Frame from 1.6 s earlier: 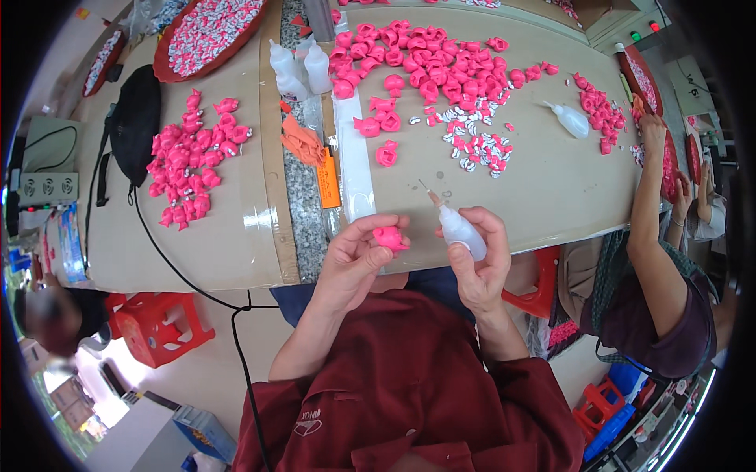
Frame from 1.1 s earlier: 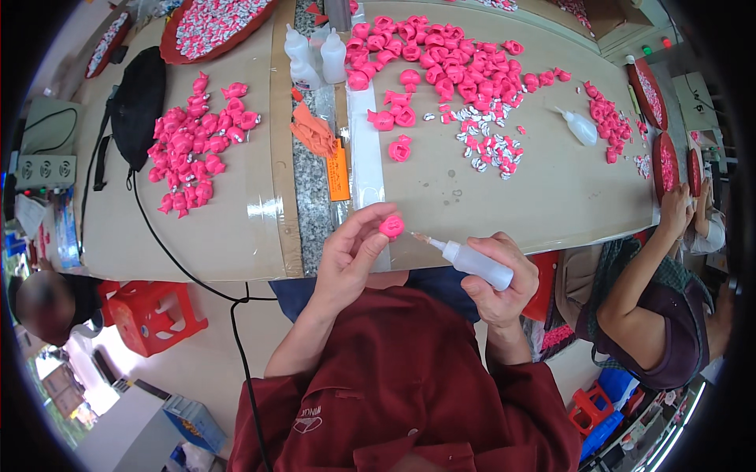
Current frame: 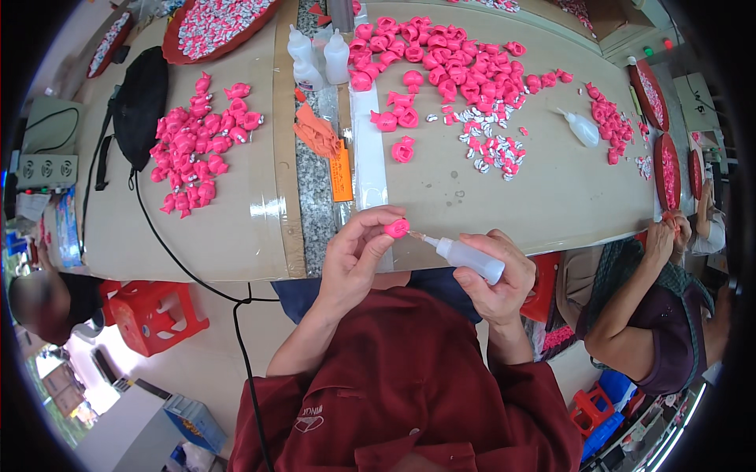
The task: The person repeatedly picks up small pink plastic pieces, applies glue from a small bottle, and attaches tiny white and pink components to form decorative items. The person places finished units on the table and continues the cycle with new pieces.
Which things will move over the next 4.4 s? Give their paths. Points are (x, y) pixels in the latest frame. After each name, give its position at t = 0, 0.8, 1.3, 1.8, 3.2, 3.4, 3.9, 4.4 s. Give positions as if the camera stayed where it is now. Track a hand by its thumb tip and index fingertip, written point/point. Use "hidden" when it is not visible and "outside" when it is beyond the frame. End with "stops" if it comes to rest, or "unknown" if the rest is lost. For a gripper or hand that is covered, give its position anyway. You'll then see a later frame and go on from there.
small glue bottle with needle tip: (471, 260) (478, 253) (430, 178) stops
pink plastic toy shell: (397, 228) (391, 225) (392, 238) (403, 243) (421, 254) (425, 257) (427, 259) (429, 262)
tiny white and pink component: hidden hidden hidden (477, 161) (431, 250) hidden hidden hidden
left hand: (392, 236)/(396, 220) (386, 235)/(390, 218) (395, 254)/(394, 230) (404, 258)/(404, 236) (417, 264)/(417, 243) (418, 264)/(421, 247) (419, 268)/(424, 249) (421, 267)/(426, 251)
right hand: (450, 268)/(468, 238) (458, 264)/(475, 232) (424, 193)/(434, 166) (482, 172)/(487, 159) (436, 260)/(437, 245) (435, 267)/(439, 249) (440, 269)/(442, 254) (441, 265)/(444, 263)

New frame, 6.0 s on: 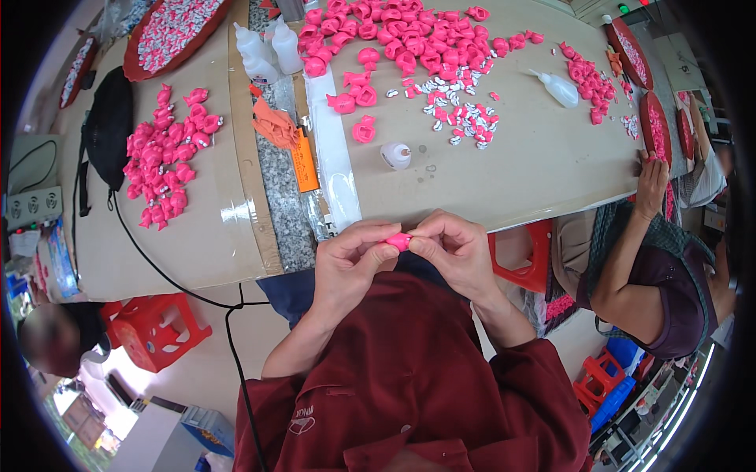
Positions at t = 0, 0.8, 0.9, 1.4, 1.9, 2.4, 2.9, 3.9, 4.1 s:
small glue bottle with needle tip: (396, 156) (396, 156) (396, 156) (396, 156) (396, 156) (424, 158) (544, 164) (526, 178) (507, 181)
pink plastic toy shell: hidden (395, 240) (395, 240) (394, 237) (234, 196) (213, 195) stops
pink plastic toy shell: (364, 130) (364, 130) (364, 130) (364, 130) (364, 130) (369, 131) (346, 119) (264, 274) (359, 253)

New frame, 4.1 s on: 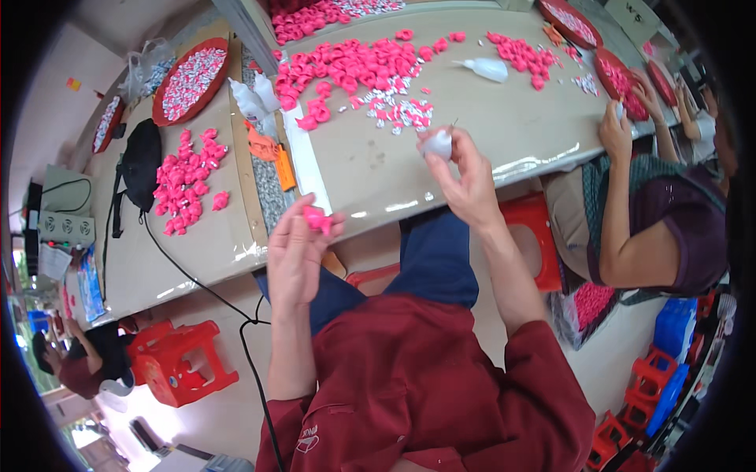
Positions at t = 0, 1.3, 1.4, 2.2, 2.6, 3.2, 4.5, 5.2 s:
small glue bottle with needle tip: (437, 145) (413, 187) (414, 186) (409, 186) (413, 184) (393, 156) (356, 145) (356, 145)
pink plastic toy shell: (317, 218) (351, 190) (351, 189) (349, 188) (349, 187) (343, 192) (361, 206) (365, 200)
left hand: (301, 215)/(314, 193) (364, 206)/(352, 185) (363, 206)/(351, 185) (361, 206)/(349, 184) (361, 206)/(349, 185) (353, 209)/(343, 187) (364, 221)/(362, 203) (369, 213)/(365, 200)
right hand: (432, 158)/(434, 136) (404, 202)/(408, 176) (405, 202)/(409, 175) (401, 201)/(405, 174) (404, 199)/(408, 173) (386, 168)/(387, 145) (404, 164)/(399, 154) (380, 203)/(375, 188)

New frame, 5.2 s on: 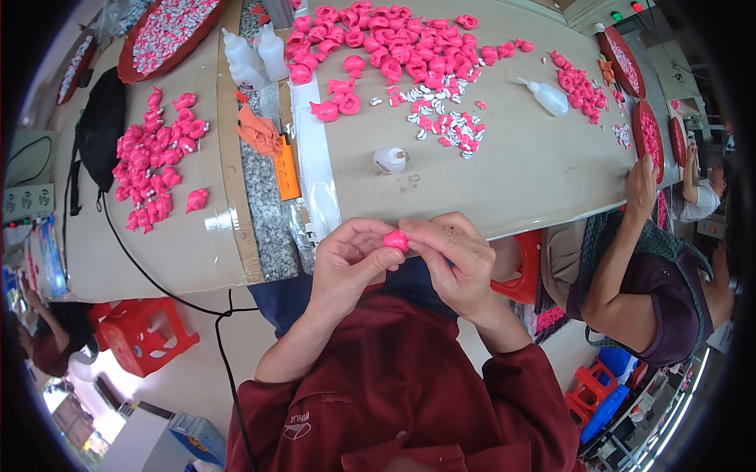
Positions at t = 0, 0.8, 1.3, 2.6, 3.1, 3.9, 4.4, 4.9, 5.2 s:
pink plastic toy shell: (396, 241) (404, 253) (396, 253) (385, 264) (381, 249) (393, 248) (405, 256) (190, 183) (184, 172)
left hand: (394, 252)/(389, 230) (396, 262)/(400, 240) (392, 260)/(396, 244) (378, 267)/(382, 254) (379, 257)/(380, 235) (388, 255)/(388, 233) (401, 265)/(401, 245) (203, 176)/(190, 161) (327, 127)/(322, 92)
right hand: (411, 244)/(410, 228) (422, 251)/(414, 243) (409, 254)/(408, 250) (398, 266)/(401, 258) (396, 250)/(393, 245) (422, 258)/(419, 254) (426, 260)/(424, 256) (396, 187)/(420, 145) (383, 180)/(395, 150)

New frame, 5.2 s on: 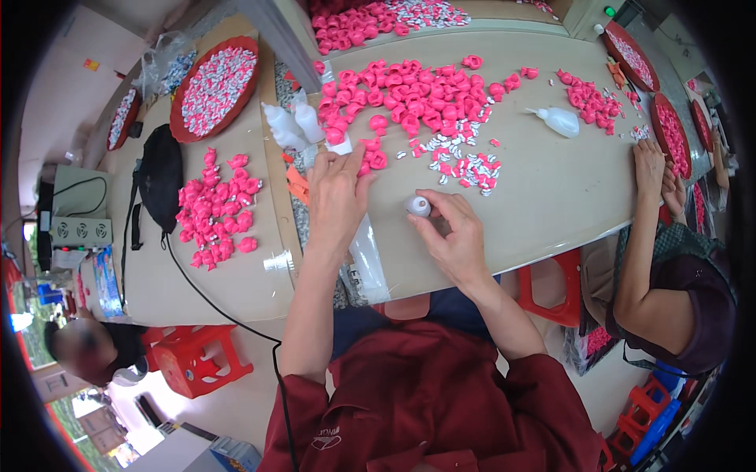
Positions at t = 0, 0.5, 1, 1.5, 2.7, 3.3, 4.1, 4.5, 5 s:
small glue bottle with needle tip: (418, 206) (502, 241) (481, 275) (474, 271) (471, 272) (474, 270) (424, 208) stops
pink plastic toy shell: (360, 166) (405, 245) (406, 249) (410, 250) (408, 251) (408, 250) (404, 258) (418, 266) (429, 267)
tiny white and pink component: hidden hidden hidden hidden hidden hidden hidden (490, 191) (440, 265)
left hand: (366, 178)/(359, 149) (417, 254)/(414, 227) (407, 260)/(405, 239) (410, 262)/(408, 241) (408, 263)/(406, 242) (407, 262)/(406, 243) (402, 271)/(402, 250) (415, 278)/(416, 258) (423, 276)/(423, 257)
right hand: (417, 220)/(425, 194) (487, 250)/(496, 222) (464, 286)/(474, 255) (460, 282)/(467, 253) (459, 282)/(467, 253) (464, 279)/(472, 252) (429, 224)/(437, 198) (490, 198)/(501, 195) (454, 269)/(449, 256)

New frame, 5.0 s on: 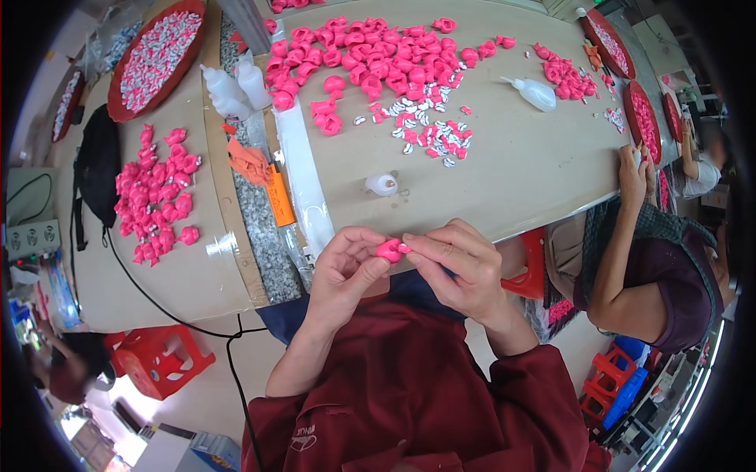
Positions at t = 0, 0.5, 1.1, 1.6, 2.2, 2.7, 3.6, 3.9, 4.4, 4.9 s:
pink plastic toy shell: (390, 250) (389, 257) (400, 278) (400, 277) (395, 265) (386, 267) (379, 266) stops
left hand: (384, 261)/(382, 238) (381, 260)/(383, 243) (385, 274)/(396, 264) (392, 278)/(396, 266) (392, 268)/(396, 250) (383, 269)/(385, 254) (376, 268)/(378, 249) (373, 267)/(375, 251) unknown
right hand: (419, 253)/(415, 238) (409, 267)/(406, 245) (420, 276)/(409, 264) (421, 279)/(410, 264) (413, 267)/(409, 264) (401, 268)/(400, 264) (396, 265)/(394, 266) (394, 264)/(391, 266) stops

